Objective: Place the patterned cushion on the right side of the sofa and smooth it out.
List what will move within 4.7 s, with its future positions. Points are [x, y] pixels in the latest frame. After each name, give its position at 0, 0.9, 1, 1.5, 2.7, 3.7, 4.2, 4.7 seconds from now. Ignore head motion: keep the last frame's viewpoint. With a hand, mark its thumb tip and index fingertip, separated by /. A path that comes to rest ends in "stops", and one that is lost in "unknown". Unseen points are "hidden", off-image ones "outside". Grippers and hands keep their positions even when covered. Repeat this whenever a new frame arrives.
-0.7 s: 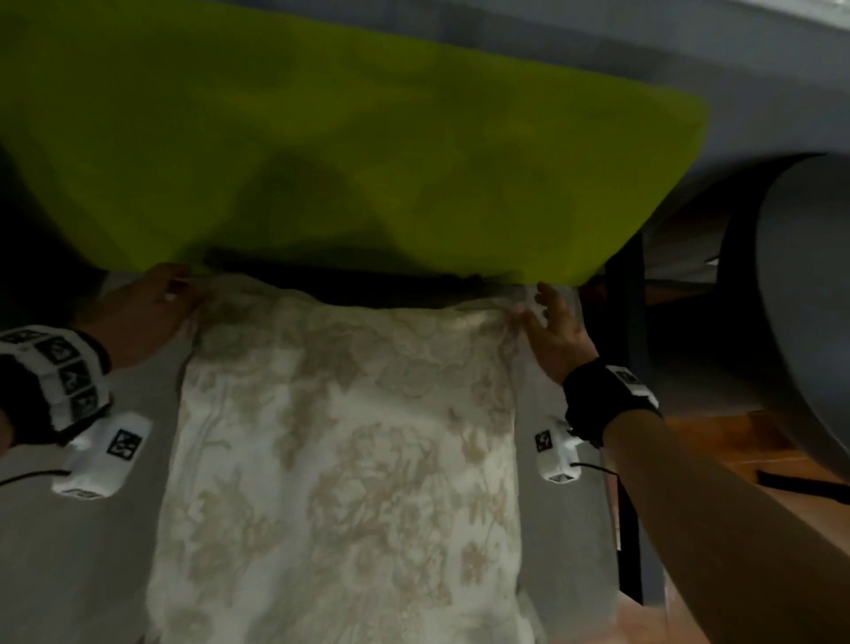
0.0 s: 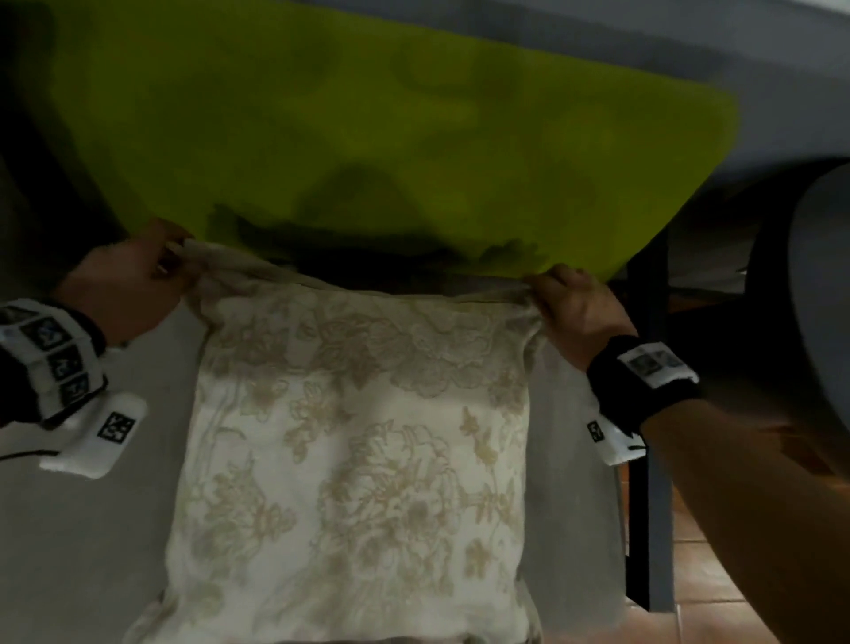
cream floral patterned cushion: [356, 458] [362, 446] [364, 440] [370, 445] [370, 445] [526, 292] [506, 279] [507, 253]
left hand: [206, 268]/[182, 244] [214, 376]/[211, 387] [202, 390]/[209, 398] [198, 409]/[168, 390] [204, 440]/[199, 410] [429, 328]/[365, 206] [448, 349]/[362, 234] [446, 304]/[358, 207]
right hand: [532, 299]/[527, 284] [514, 393]/[508, 375] [528, 417]/[518, 423] [538, 449]/[540, 424] [542, 443]/[559, 417] [692, 387]/[710, 299] [598, 368]/[680, 250] [587, 336]/[686, 222]

